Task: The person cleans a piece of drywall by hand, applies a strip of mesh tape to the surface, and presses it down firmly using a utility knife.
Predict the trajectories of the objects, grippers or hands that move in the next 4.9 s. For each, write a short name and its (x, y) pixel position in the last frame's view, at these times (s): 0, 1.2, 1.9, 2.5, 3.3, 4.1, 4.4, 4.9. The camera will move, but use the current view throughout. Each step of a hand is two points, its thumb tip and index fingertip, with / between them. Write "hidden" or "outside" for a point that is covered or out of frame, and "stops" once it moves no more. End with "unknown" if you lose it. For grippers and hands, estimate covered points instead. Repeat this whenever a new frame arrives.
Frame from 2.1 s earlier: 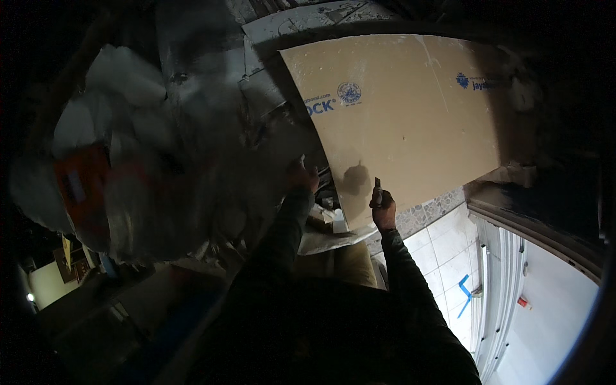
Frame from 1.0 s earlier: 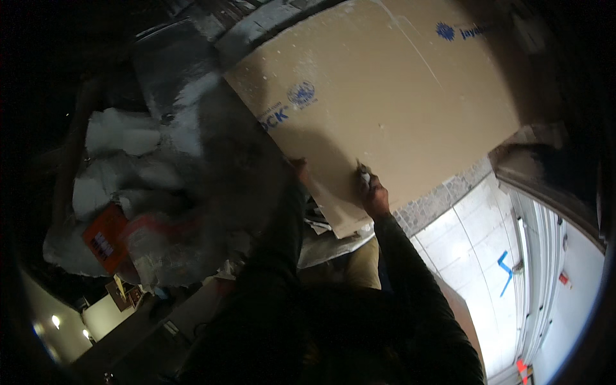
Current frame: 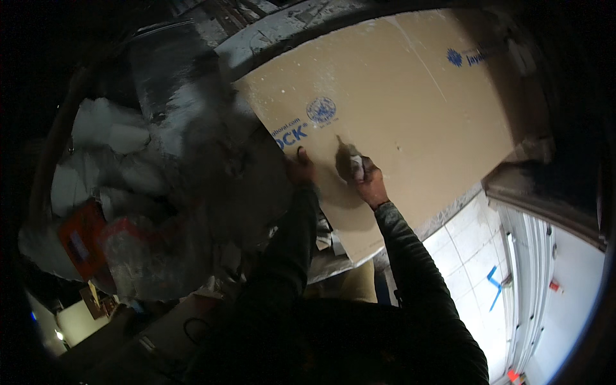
utility knife: (357, 166) (271, 69) (271, 66) (302, 114) (342, 176) (412, 212) (308, 83) (292, 67)
left hand: (304, 147)/(282, 146) (300, 157)/(299, 156) (300, 158)/(297, 155) (309, 157)/(307, 160) (293, 150)/(294, 147) (296, 155)/(288, 151) (300, 155)/(295, 154) (299, 161)/(297, 162)
right hand: (358, 165)/(358, 156) (270, 78)/(273, 71) (269, 78)/(273, 68) (305, 123)/(309, 119) (348, 183)/(353, 184) (414, 221)/(419, 221) (313, 90)/(318, 88) (292, 73)/(297, 70)

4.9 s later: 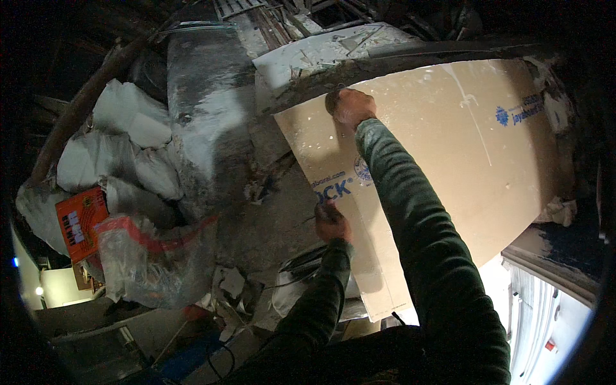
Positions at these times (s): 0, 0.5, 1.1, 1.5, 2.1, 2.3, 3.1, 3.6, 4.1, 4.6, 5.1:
utility knife: (341, 96) (370, 154) (412, 278) (449, 304) (367, 93) (369, 89) (416, 196) (437, 306) (439, 323) (436, 350) (449, 342)
left hand: (330, 202)/(327, 201) (333, 199)/(326, 198) (325, 195)/(322, 198) (339, 194)/(325, 188) (346, 202)/(321, 200) (349, 202)/(326, 201) (349, 198)/(325, 199) (340, 207)/(328, 193) (314, 199)/(305, 190) (320, 305)/(321, 294) (312, 305)/(309, 294)
right hand: (340, 103)/(345, 100) (370, 165)/(376, 162) (412, 285)/(416, 284) (447, 306)/(451, 307) (364, 99)/(370, 97) (369, 98)/(373, 94) (419, 204)/(422, 205) (438, 317)/(441, 318) (438, 330)/(439, 331) (427, 358)/(435, 351) (444, 350)/(449, 343)

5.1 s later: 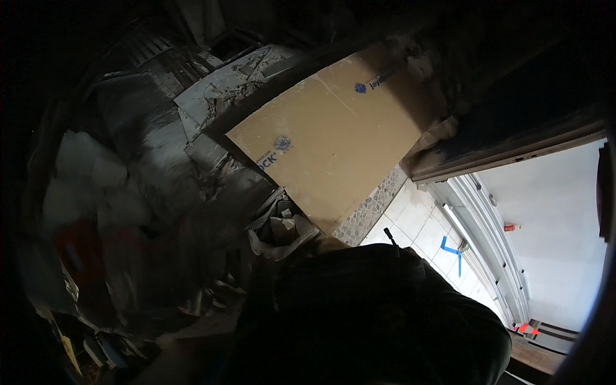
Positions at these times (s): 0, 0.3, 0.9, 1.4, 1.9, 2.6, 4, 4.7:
utility knife: (390, 243) (392, 235) (398, 176) (388, 138) (279, 107) (276, 103) (276, 102) (272, 106)
left hand: (273, 251)/(268, 247) (266, 272)/(261, 270) (313, 250)/(307, 248) (328, 253)/(321, 253) (322, 240)/(313, 250) (324, 233)/(317, 240) (326, 180)/(306, 181) (315, 175)/(299, 169)
right hand: (393, 255)/(393, 248) (390, 240)/(389, 230) (399, 183)/(396, 178) (386, 145)/(384, 138) (279, 111)/(281, 110) (275, 107)/(277, 107) (272, 106)/(268, 102) (270, 111)/(266, 108)

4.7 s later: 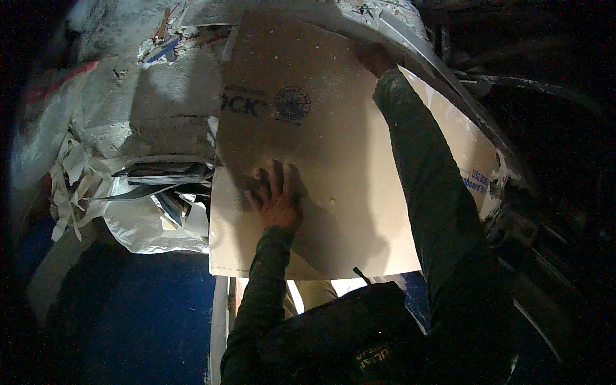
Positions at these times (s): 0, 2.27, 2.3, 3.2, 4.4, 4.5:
utility knife: (366, 51) (317, 250) (316, 252) (379, 137) (394, 69) (392, 68)
left hand: (295, 195)/(287, 165) (296, 167)/(289, 143) (296, 167)/(289, 143) (288, 173)/(282, 148) (287, 185)/(281, 158) (287, 185)/(279, 159)
right hand: (357, 53)/(357, 44) (314, 256)/(315, 258) (314, 260)/(315, 262) (375, 142)/(375, 145) (386, 72)/(389, 64) (385, 69)/(388, 64)

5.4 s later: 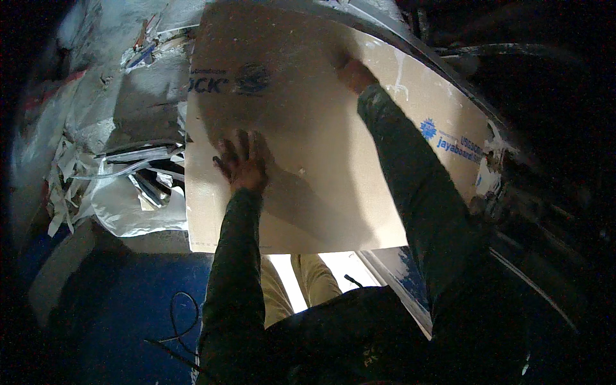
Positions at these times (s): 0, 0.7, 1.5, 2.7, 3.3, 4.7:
utility knife: (345, 64) (325, 208) (377, 91) (366, 42) (362, 84) (402, 107)
left hand: (262, 157)/(252, 133) (260, 149)/(249, 126) (258, 153)/(249, 127) (250, 165)/(243, 136) unknown
right hand: (339, 65)/(338, 55) (321, 216)/(327, 219) (391, 94)/(386, 86) (363, 42)/(361, 36) (358, 89)/(361, 91) (393, 110)/(395, 112)

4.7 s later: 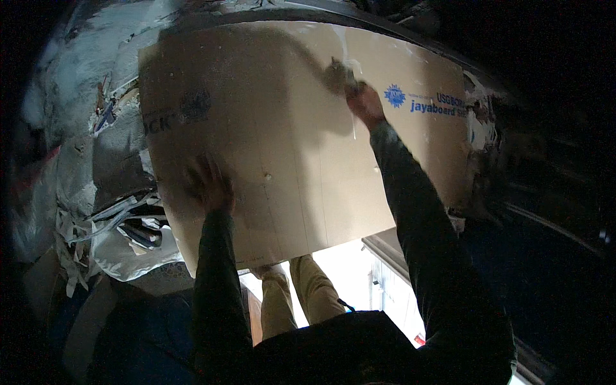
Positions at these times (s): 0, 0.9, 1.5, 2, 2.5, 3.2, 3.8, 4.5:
utility knife: (351, 84) (331, 31) (314, 38) (338, 149) (365, 298) (350, 38) (353, 35) (351, 87)
left hand: (217, 177)/(202, 158) (219, 188)/(202, 165) (223, 177)/(205, 160) (223, 171)/(203, 153) (225, 166)/(208, 148) (271, 126)/(258, 107) unknown
right hand: (341, 90)/(347, 91) (314, 32)/(318, 28) (319, 45)/(309, 35) (338, 158)/(343, 160) (366, 301)/(367, 300) (344, 43)/(348, 40) (343, 37)/(346, 33) (352, 92)/(353, 94)

